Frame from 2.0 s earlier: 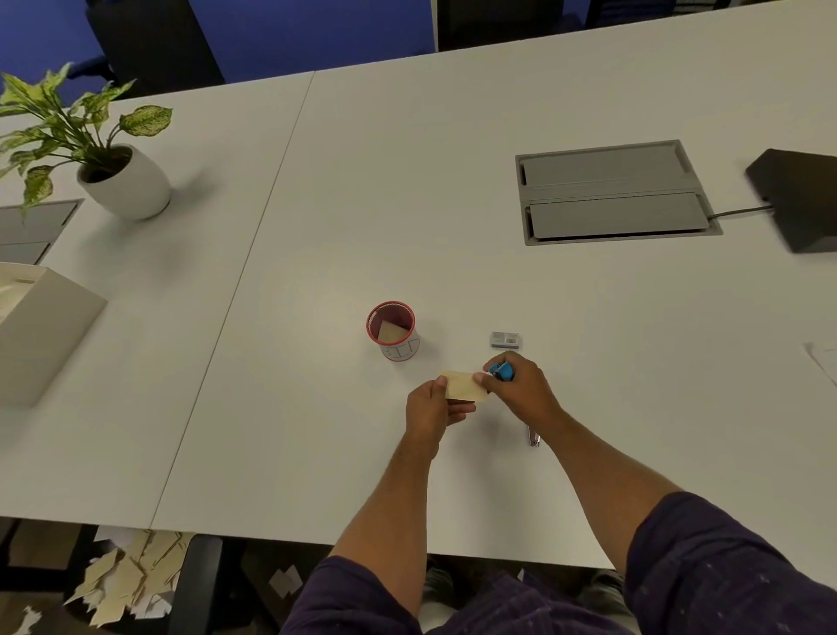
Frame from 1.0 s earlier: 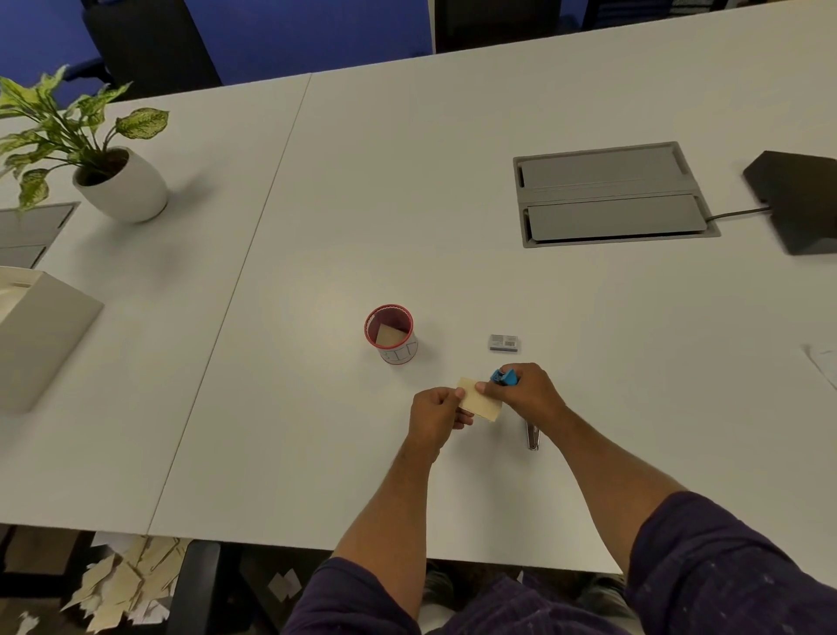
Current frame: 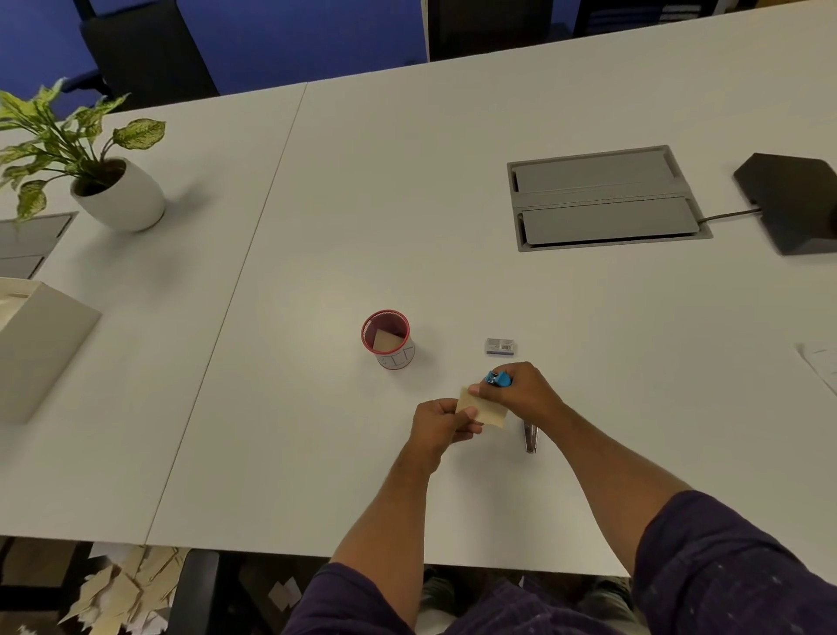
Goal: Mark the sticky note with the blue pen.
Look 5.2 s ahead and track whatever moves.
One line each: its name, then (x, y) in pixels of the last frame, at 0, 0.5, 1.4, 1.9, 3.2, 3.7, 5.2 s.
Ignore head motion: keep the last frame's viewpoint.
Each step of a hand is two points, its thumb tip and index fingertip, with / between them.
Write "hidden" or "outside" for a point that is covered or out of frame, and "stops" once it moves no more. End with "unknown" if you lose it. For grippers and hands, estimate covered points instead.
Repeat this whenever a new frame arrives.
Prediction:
pale yellow sticky note: (483, 407) (467, 388) (454, 374) (453, 370) (472, 372) (474, 377) (465, 382)
small blue and metal stapler: (500, 380) (509, 378) (505, 388) (495, 391) (488, 396) (492, 409) (519, 399)
left hand: (474, 411)/(474, 411) (460, 394)/(464, 400) (448, 386)/(453, 389) (450, 382)/(455, 385) (469, 380)/(470, 389) (485, 382)/(478, 383) (455, 382)/(456, 380)
right hand: (472, 389)/(497, 399) (479, 375)/(499, 397) (478, 385)/(485, 380) (490, 374)/(477, 382) (478, 381)/(477, 382) (481, 386)/(478, 387) (495, 393)/(494, 392)

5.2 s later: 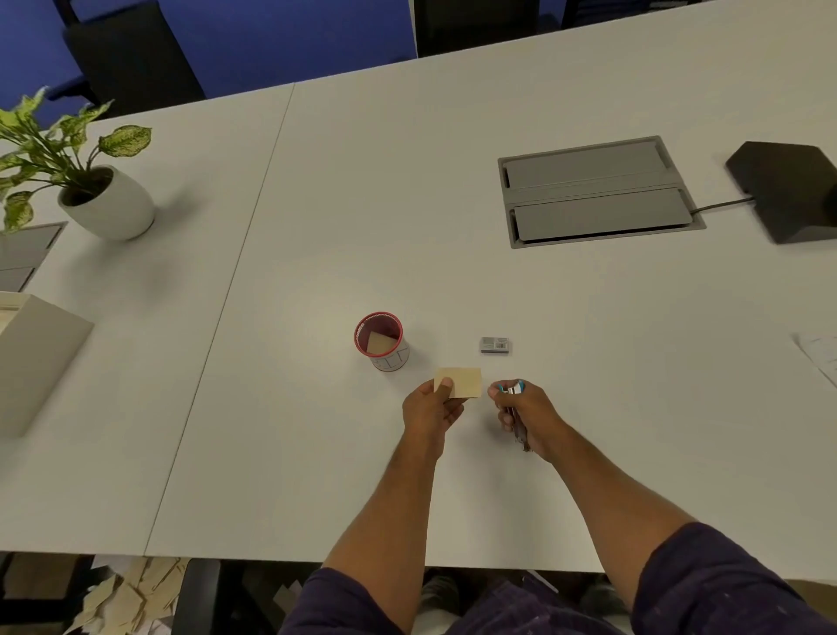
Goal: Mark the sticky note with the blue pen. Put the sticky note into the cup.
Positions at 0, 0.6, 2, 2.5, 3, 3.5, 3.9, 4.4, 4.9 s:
pale yellow sticky note: (459, 382) (469, 383) (493, 395) (465, 390) (477, 388) (478, 384) (459, 379) (414, 346) (391, 325)
small blue and metal stapler: (514, 398) (512, 390) hidden (517, 399) (519, 395) (521, 390) (514, 374) (459, 331) (417, 308)
left hand: (449, 383)/(450, 381) (476, 394)/(460, 379) (514, 404)/(489, 406) (467, 400)/(469, 396) (468, 403)/(470, 399) (462, 399)/(463, 400) (439, 392)/(443, 386) (397, 355)/(391, 350) (383, 340)/(380, 335)
right hand: (490, 393)/(489, 392) (477, 388)/(489, 391) (477, 424)/(476, 418) (481, 397)/(490, 400) (486, 392)/(496, 395) (487, 392)/(502, 395) (484, 377)/(490, 380) (433, 347)/(437, 339) (402, 327)/(403, 308)

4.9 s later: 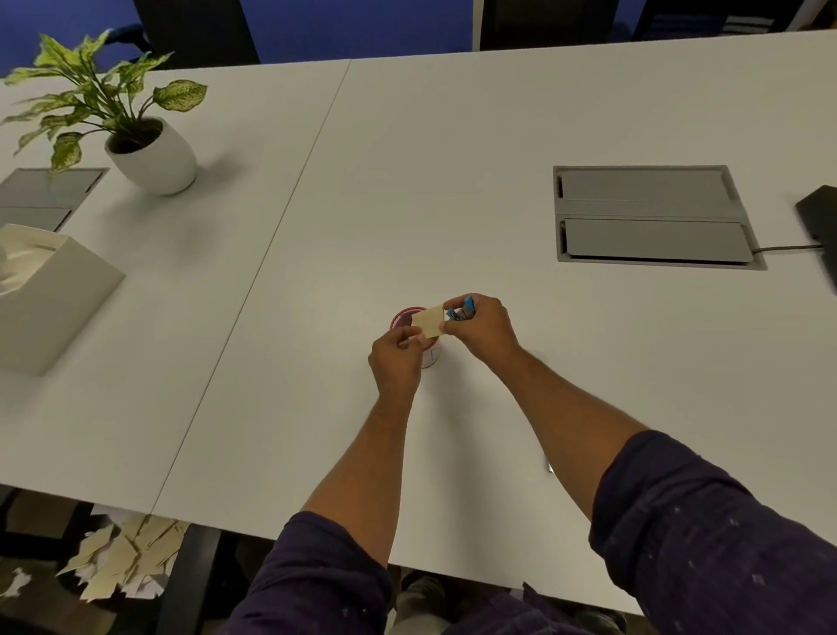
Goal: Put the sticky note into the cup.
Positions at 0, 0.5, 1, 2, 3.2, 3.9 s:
pale yellow sticky note: (429, 322) (423, 328) (414, 336) stops
small blue and metal stapler: (463, 310) (441, 314) (441, 322) (503, 401) (499, 437) (502, 440)
left hand: (423, 337)/(419, 331) (424, 344)/(423, 334) (421, 345)/(421, 336) (499, 391)/(497, 389) (491, 439)/(492, 451) (491, 428)/(482, 446)
right hand: (445, 327)/(448, 308) (427, 332)/(432, 314) (421, 334)/(434, 321) (501, 373)/(486, 396) (501, 441)/(510, 446) (529, 424)/(528, 438)

